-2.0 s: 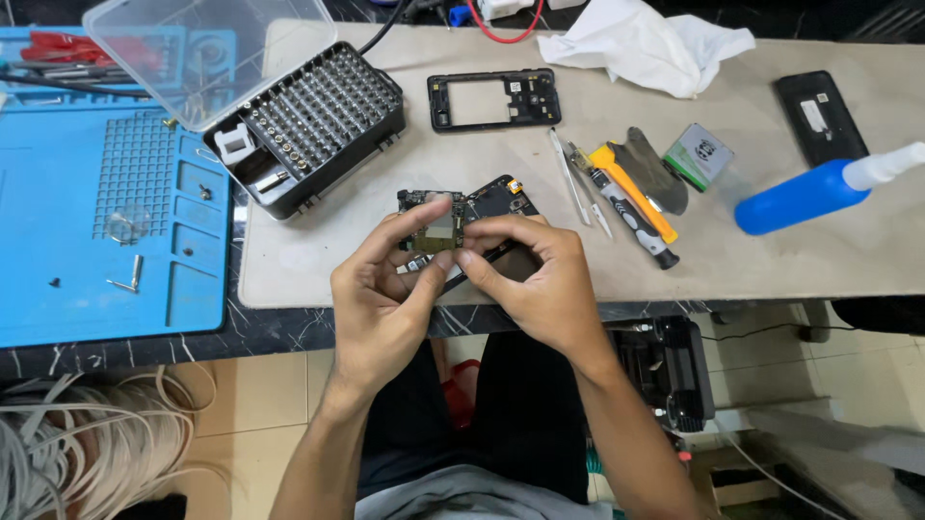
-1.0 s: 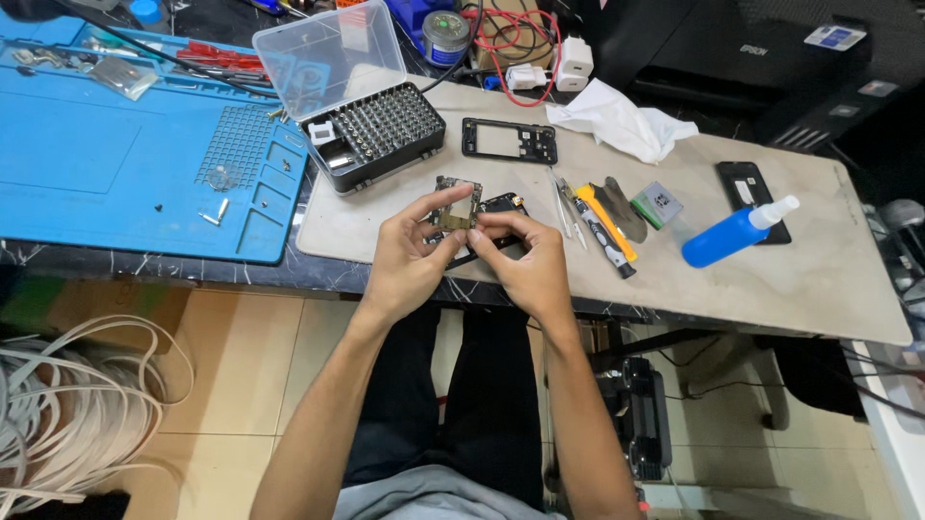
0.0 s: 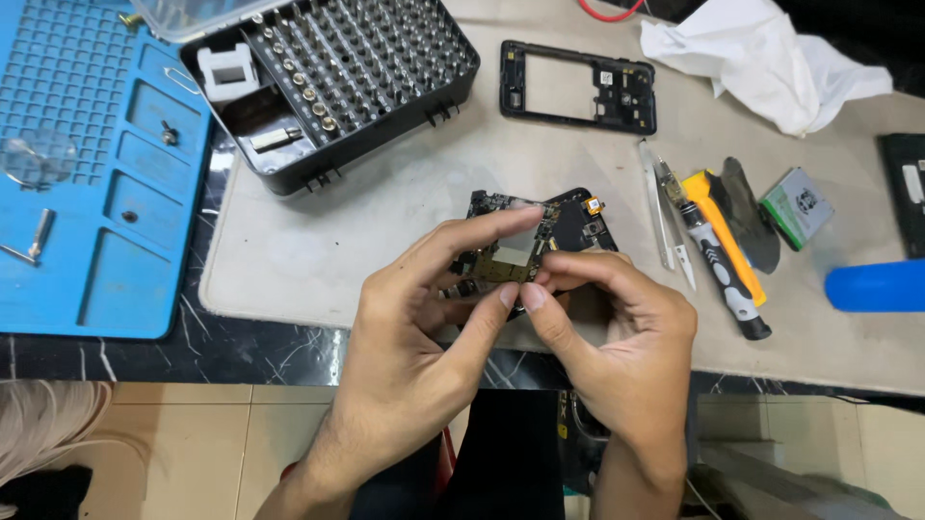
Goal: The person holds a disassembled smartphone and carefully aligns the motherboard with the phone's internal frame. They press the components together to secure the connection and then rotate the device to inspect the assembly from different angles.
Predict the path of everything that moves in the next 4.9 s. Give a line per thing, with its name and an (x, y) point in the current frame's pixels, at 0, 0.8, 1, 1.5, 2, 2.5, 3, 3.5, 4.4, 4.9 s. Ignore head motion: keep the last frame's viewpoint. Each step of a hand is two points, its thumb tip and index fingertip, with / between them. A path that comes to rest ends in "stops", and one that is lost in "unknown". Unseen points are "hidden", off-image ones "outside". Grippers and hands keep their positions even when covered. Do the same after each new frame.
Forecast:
left hand: (515, 286)/(538, 217) (520, 283)/(537, 213) (525, 285)/(537, 215) (519, 286)/(538, 221) (518, 290)/(543, 232) (524, 282)/(539, 211) (518, 278)/(537, 212) (515, 276)/(541, 214) (518, 271)/(478, 149) (519, 272)/(465, 148)
right hand: (529, 290)/(542, 264) (533, 288)/(547, 262) (533, 290)/(545, 265) (532, 292)/(543, 270) (534, 294)/(543, 278) (558, 280)/(545, 262) (537, 295)/(545, 257) (530, 291)/(547, 246) (512, 286)/(555, 225) (522, 306)/(583, 208)

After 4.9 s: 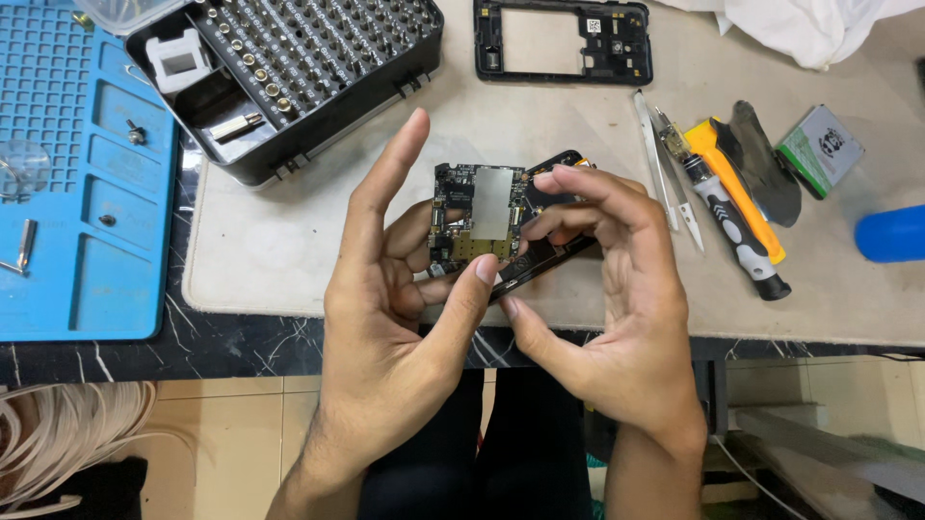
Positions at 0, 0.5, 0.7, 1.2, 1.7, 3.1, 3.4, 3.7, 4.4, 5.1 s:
small phone motherboard: (481, 217) (495, 224) (491, 227) (485, 227) (509, 207) (566, 202) (571, 201) (569, 201) (569, 196) (576, 199)
open black smartphone body: (526, 225) (526, 225) (526, 225) (526, 225) (526, 225) (504, 240) (509, 238) (504, 240) (509, 233) (515, 224)
left hand: (493, 257)/(420, 124) (507, 271)/(447, 136) (509, 274)/(449, 140) (505, 269)/(438, 133) (390, 272)/(400, 172) (501, 304)/(489, 303) (473, 297)/(484, 298) (481, 297)/(475, 311) (506, 314)/(504, 295) (491, 307)/(506, 284)
right hand: (507, 292)/(563, 179) (580, 258)/(598, 192) (529, 289)/(532, 196) (494, 279)/(468, 182) (498, 266)/(505, 154) (538, 253)/(593, 141) (537, 252)/(594, 141) (534, 253)/(592, 144) (534, 249)/(595, 138) (548, 241)/(582, 155)

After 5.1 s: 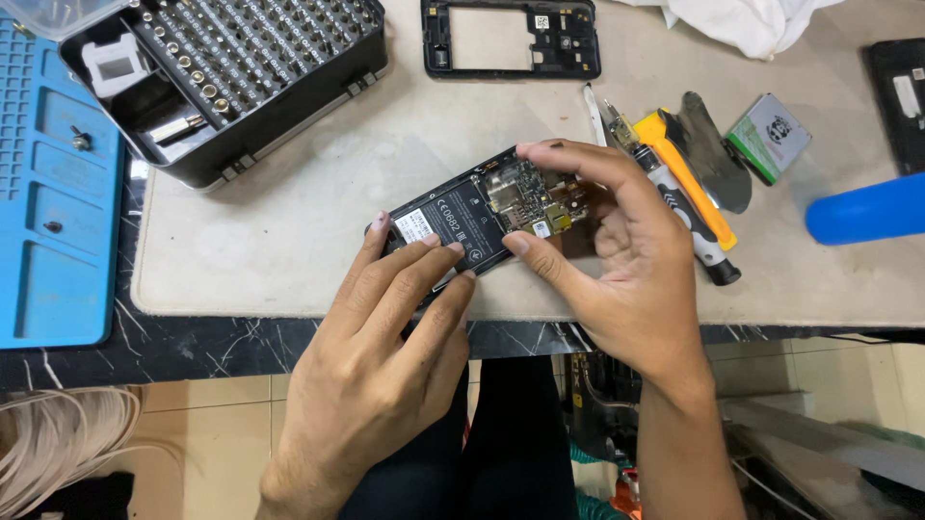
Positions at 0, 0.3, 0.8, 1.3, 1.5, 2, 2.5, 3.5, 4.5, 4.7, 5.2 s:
small phone motherboard: (533, 196) (528, 199) (552, 202) (536, 223) (527, 233) (508, 222) (522, 242) (497, 128) (520, 216) (512, 213) (497, 188)
open black smartphone body: (471, 222) (468, 223) (495, 229) (496, 255) (478, 264) (458, 264) (461, 231) (450, 185) (466, 238) (457, 243) (438, 213)
left hand: (454, 305)/(469, 282) (453, 304)/(479, 274) (462, 309)/(513, 260) (468, 321)/(509, 282) (468, 312)/(496, 292) (460, 318)/(489, 297) (450, 277)/(489, 262) (462, 224)/(465, 196) (463, 292)/(496, 279) (462, 296)/(493, 285) (446, 266)/(472, 264)
right hand: (509, 238)/(537, 153) (522, 214)/(523, 156) (561, 203)/(537, 142) (535, 224)/(512, 154) (519, 241)/(501, 165) (510, 234)/(487, 178) (514, 242)/(491, 187) (505, 136)/(488, 96) (514, 210)/(491, 168) (515, 215)/(492, 175) (514, 194)/(498, 152)

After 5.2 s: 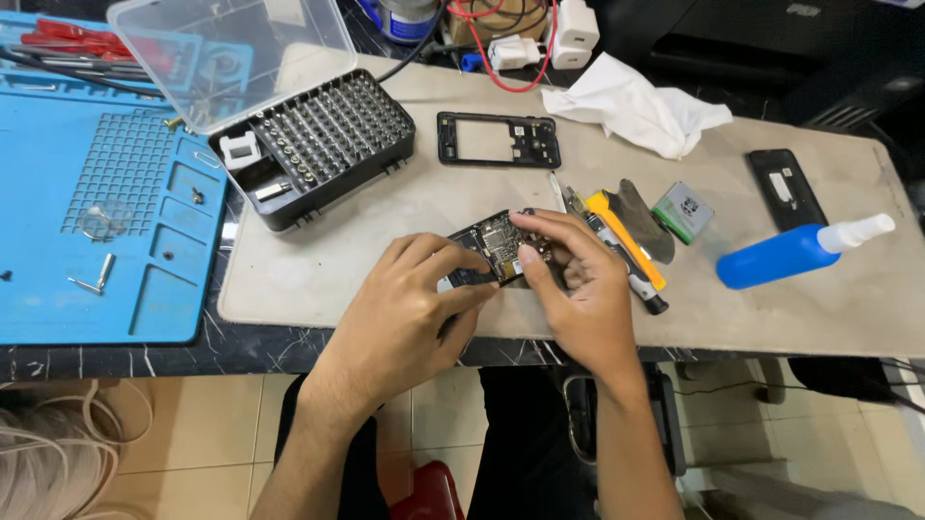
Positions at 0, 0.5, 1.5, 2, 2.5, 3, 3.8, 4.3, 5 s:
small phone motherboard: (512, 244) (515, 243) (518, 243) (516, 247) (520, 239) (528, 256) (518, 267) stops
open black smartphone body: (474, 259) (478, 255) (472, 250) (470, 253) (482, 262) (492, 269) (480, 271) (485, 255) (490, 283)
left hand: (477, 296)/(495, 295) (488, 292)/(497, 259) (494, 285)/(465, 297) (491, 291)/(474, 289) (499, 297)/(489, 246) (526, 300)/(488, 203) (508, 305)/(494, 210) (510, 301)/(496, 191) (531, 304)/(505, 221)
right hand: (524, 248)/(512, 221) (526, 245)/(515, 218) (524, 250)/(525, 225) (527, 255)/(531, 225) (526, 249)/(524, 218) (547, 248)/(535, 218) (530, 266)/(525, 227) (534, 267)/(531, 226) (540, 271)/(534, 231)

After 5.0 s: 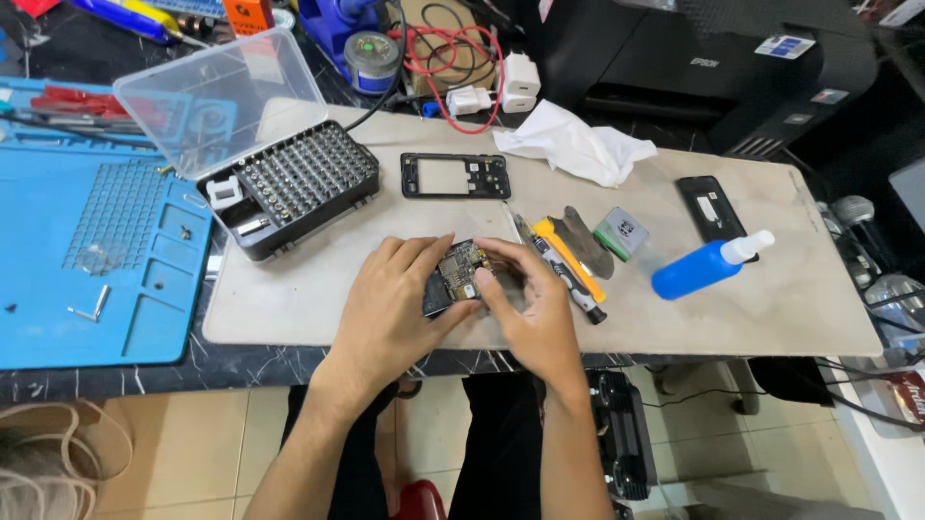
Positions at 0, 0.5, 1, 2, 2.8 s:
left hand: (476, 305)/(452, 237) (478, 309)/(449, 250) (481, 310)/(455, 249) (472, 319)/(457, 261) (463, 315)/(454, 259)
right hand: (478, 275)/(474, 244) (493, 267)/(492, 238) (492, 277)/(505, 239) (480, 275)/(485, 240) (474, 262)/(478, 233)

